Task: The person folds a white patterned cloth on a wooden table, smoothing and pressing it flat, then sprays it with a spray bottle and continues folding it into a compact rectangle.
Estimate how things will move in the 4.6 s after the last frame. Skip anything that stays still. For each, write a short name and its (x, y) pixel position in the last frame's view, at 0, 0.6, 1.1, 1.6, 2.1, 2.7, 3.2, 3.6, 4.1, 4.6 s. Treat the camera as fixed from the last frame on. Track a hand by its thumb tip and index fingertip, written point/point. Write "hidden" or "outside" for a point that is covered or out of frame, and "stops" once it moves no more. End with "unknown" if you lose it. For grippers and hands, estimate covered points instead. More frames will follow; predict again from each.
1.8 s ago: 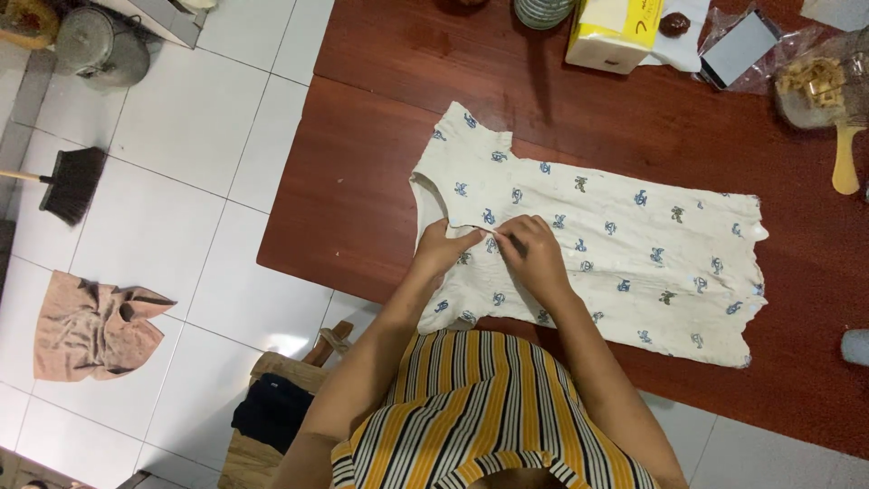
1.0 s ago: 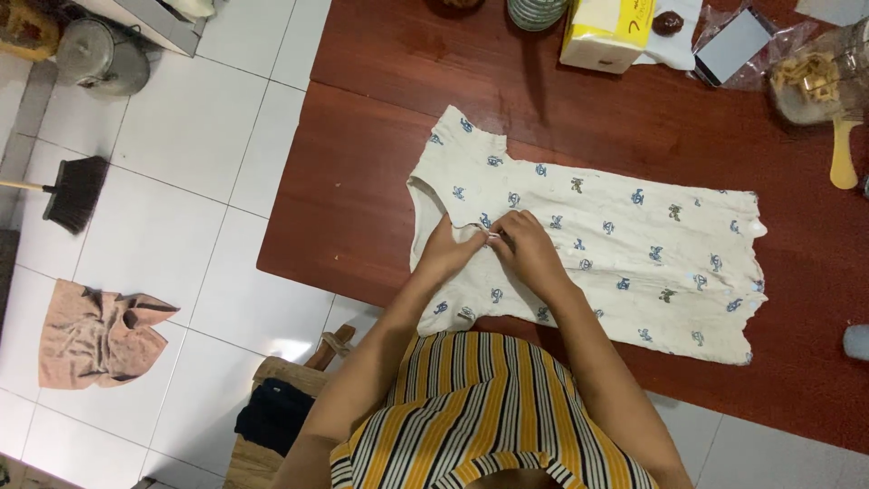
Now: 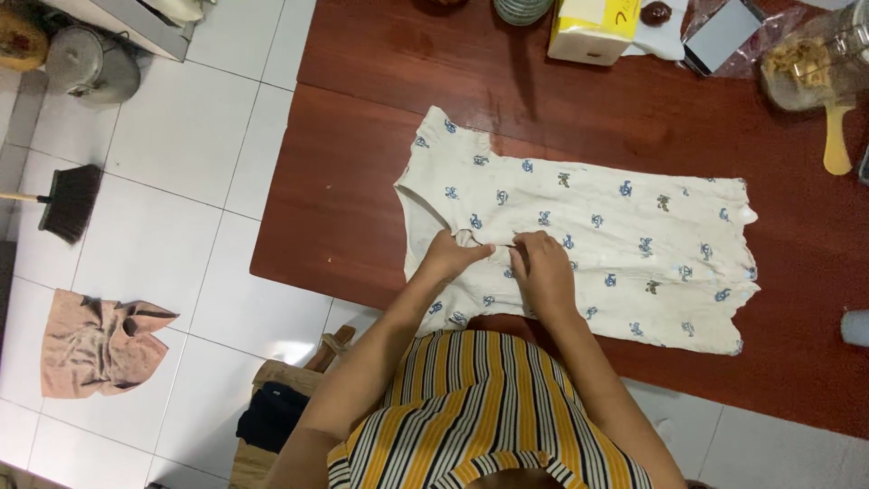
white patterned baby romper: (576, 246) (579, 245) (579, 246) (579, 245) (579, 246) (546, 236) (537, 234) stops
left hand: (496, 246)/(477, 240) (502, 243)/(483, 228) (513, 246)/(484, 228) (506, 247)/(486, 235) (519, 241)/(496, 236) (458, 226)/(447, 213) (477, 245)/(441, 220) (487, 244)/(485, 227) (498, 257)/(494, 253) (503, 245)/(497, 242)
right hand: (512, 250)/(516, 244) (519, 241)/(517, 240) (520, 248)/(519, 244) (517, 251)/(516, 246) (518, 249)/(521, 246) (512, 249)/(522, 240) (497, 261)/(501, 258) (502, 257)/(502, 250) (509, 250)/(511, 237) (516, 236)/(515, 236)

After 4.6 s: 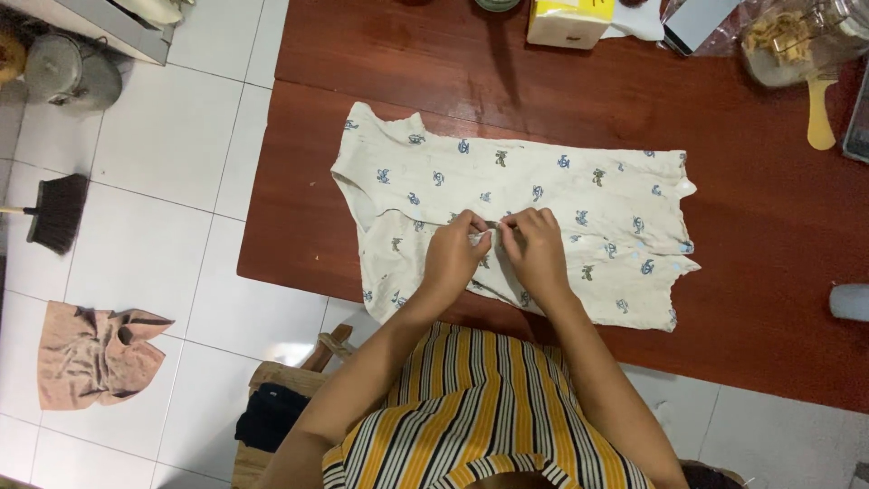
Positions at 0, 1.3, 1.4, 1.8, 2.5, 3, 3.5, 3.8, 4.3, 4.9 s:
left hand: (489, 235)/(483, 233) (488, 231)/(475, 223) (483, 229)/(474, 221) (481, 240)/(482, 225) (509, 232)/(512, 228) (527, 242)/(531, 238) (541, 240)/(541, 237) (535, 240)/(540, 240) (533, 240)/(538, 243) (534, 246)/(530, 244)
right hand: (502, 226)/(501, 226) (497, 232)/(496, 228) (493, 240)/(496, 228) (491, 236)/(495, 233) (523, 263)/(522, 256) (531, 258)/(534, 252) (541, 248)/(546, 249) (543, 248)/(549, 249) (541, 249)/(549, 250) (540, 250)/(544, 245)

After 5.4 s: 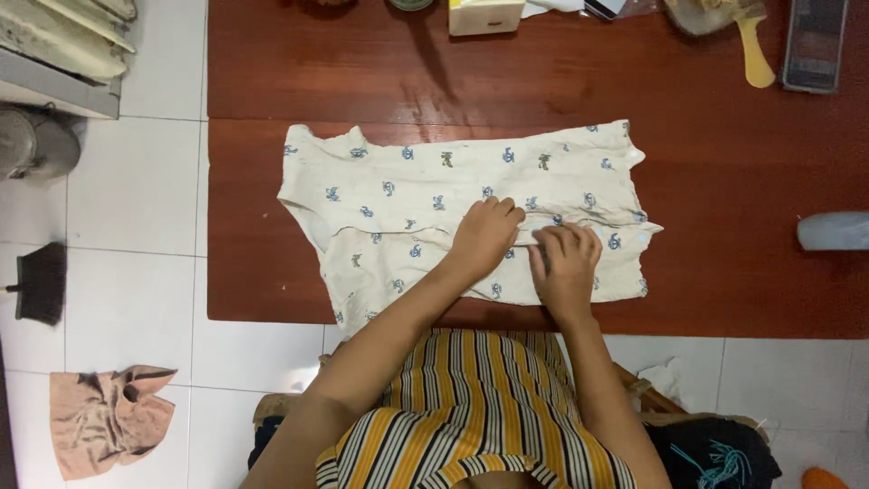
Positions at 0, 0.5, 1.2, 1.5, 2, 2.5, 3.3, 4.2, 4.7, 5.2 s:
white patterned baby romper: (467, 221) (466, 223) (466, 222) (466, 222) (468, 222) (465, 224) (470, 223) (601, 261) (641, 104) (562, 191)
left hand: (514, 229)/(519, 220) (526, 221)/(534, 221) (547, 227)/(547, 218) (543, 226)/(544, 219) (544, 229)/(546, 223) (543, 241)/(542, 236) (362, 303)/(334, 306) (324, 173)/(352, 171) (357, 99)/(372, 70) (419, 284)/(394, 276)
right hand: (532, 247)/(536, 236) (551, 249)/(554, 248) (550, 237)/(549, 237) (550, 231)/(553, 234) (551, 230)/(554, 232) (547, 236)/(546, 235) (624, 284)/(641, 276) outside outside (731, 281)/(729, 274)

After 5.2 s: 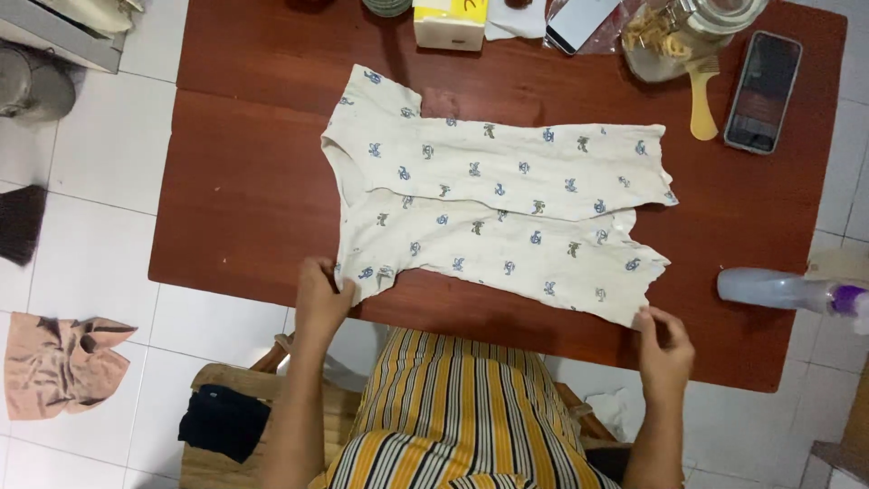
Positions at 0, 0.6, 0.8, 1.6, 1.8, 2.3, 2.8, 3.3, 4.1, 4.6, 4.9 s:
translucent spray bottle with purple nozzle: (801, 293) (801, 293) (801, 293) (801, 293) (801, 293) (801, 293) (801, 293) (801, 293) (801, 293) (789, 287) (607, 319)
left hand: (349, 275)/(327, 264) (393, 259)/(378, 269) (414, 248)/(400, 238) (455, 245)/(459, 210) (436, 239)/(435, 200) (457, 161)/(459, 143) (421, 136)/(409, 100) (419, 131)/(386, 90) (426, 214)/(419, 168) (384, 256)/(380, 228) (332, 239)/(339, 243)
right hand: (643, 315)/(642, 309) (641, 310)/(666, 292) (627, 292)/(650, 271) (481, 261)/(473, 230) (555, 268)/(561, 238) (456, 163)/(462, 134) (545, 156)/(565, 126) (589, 147)/(641, 133) (787, 295)/outside (822, 253)/(831, 243) (585, 294)/(571, 279)

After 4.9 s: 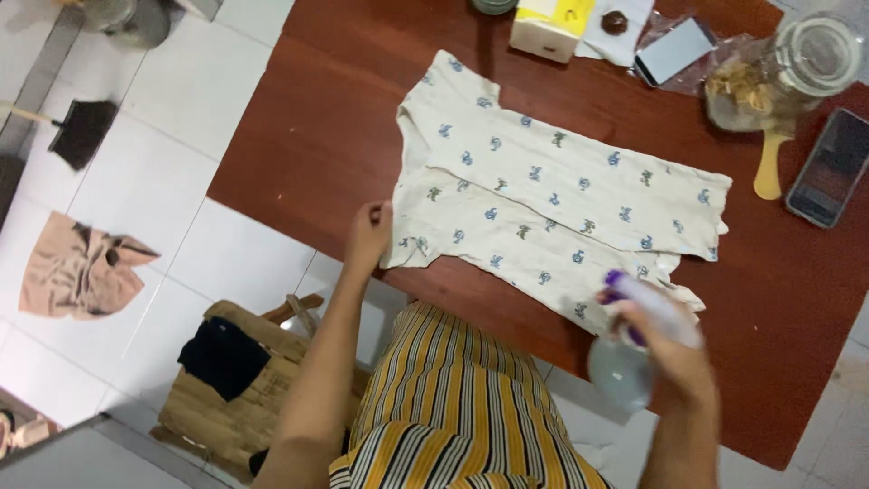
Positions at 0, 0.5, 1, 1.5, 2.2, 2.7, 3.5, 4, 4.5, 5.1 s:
translucent spray bottle with purple nozzle: (635, 340) (585, 336) (597, 334) (620, 328) (714, 440) (614, 409) (833, 403) (817, 385) (791, 393) (791, 393)
left hand: (385, 201)/(387, 209) (418, 208)/(416, 173) (415, 197)/(411, 187) (336, 156)/(328, 156) (322, 181)/(320, 184) (402, 209)/(395, 204) (419, 222)/(423, 198) (429, 250)/(418, 194) (425, 268)/(435, 242) (455, 227)/(462, 189)
right hand: (625, 304)/(611, 289) (558, 308)/(549, 295) (569, 296)/(561, 292) (604, 280)/(599, 289) (746, 372)/(736, 376) (614, 352)/(615, 361) outside outside (733, 398)/(783, 446) (463, 238)/(457, 212)

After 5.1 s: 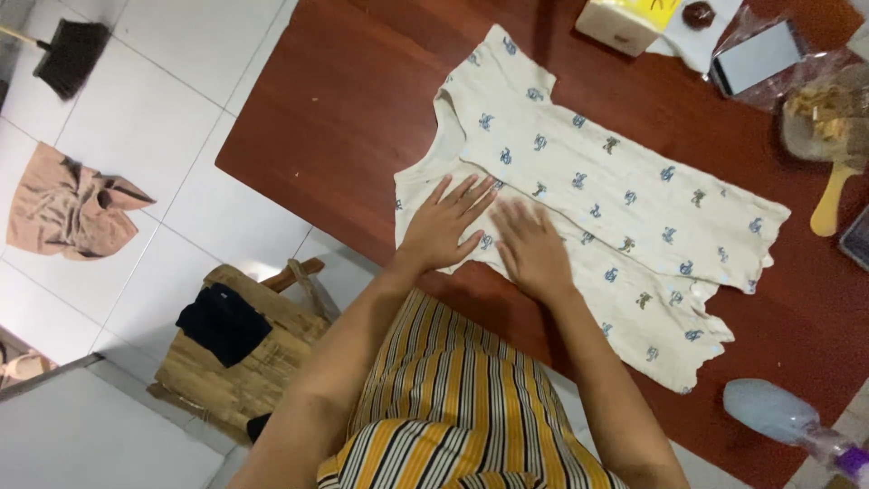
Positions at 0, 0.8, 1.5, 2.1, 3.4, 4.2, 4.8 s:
left hand: (486, 231)/(499, 191) (490, 230)/(504, 198) (608, 326)/(649, 296) (604, 323)/(644, 297) (489, 225)/(502, 208) (472, 254)/(479, 189) (475, 252)/(482, 188)
right hand: (492, 243)/(488, 213) (633, 323)/(650, 299) (637, 329)/(687, 324) (623, 315)/(650, 290) (532, 250)/(531, 236) (537, 266)/(542, 231) (620, 329)/(630, 295)

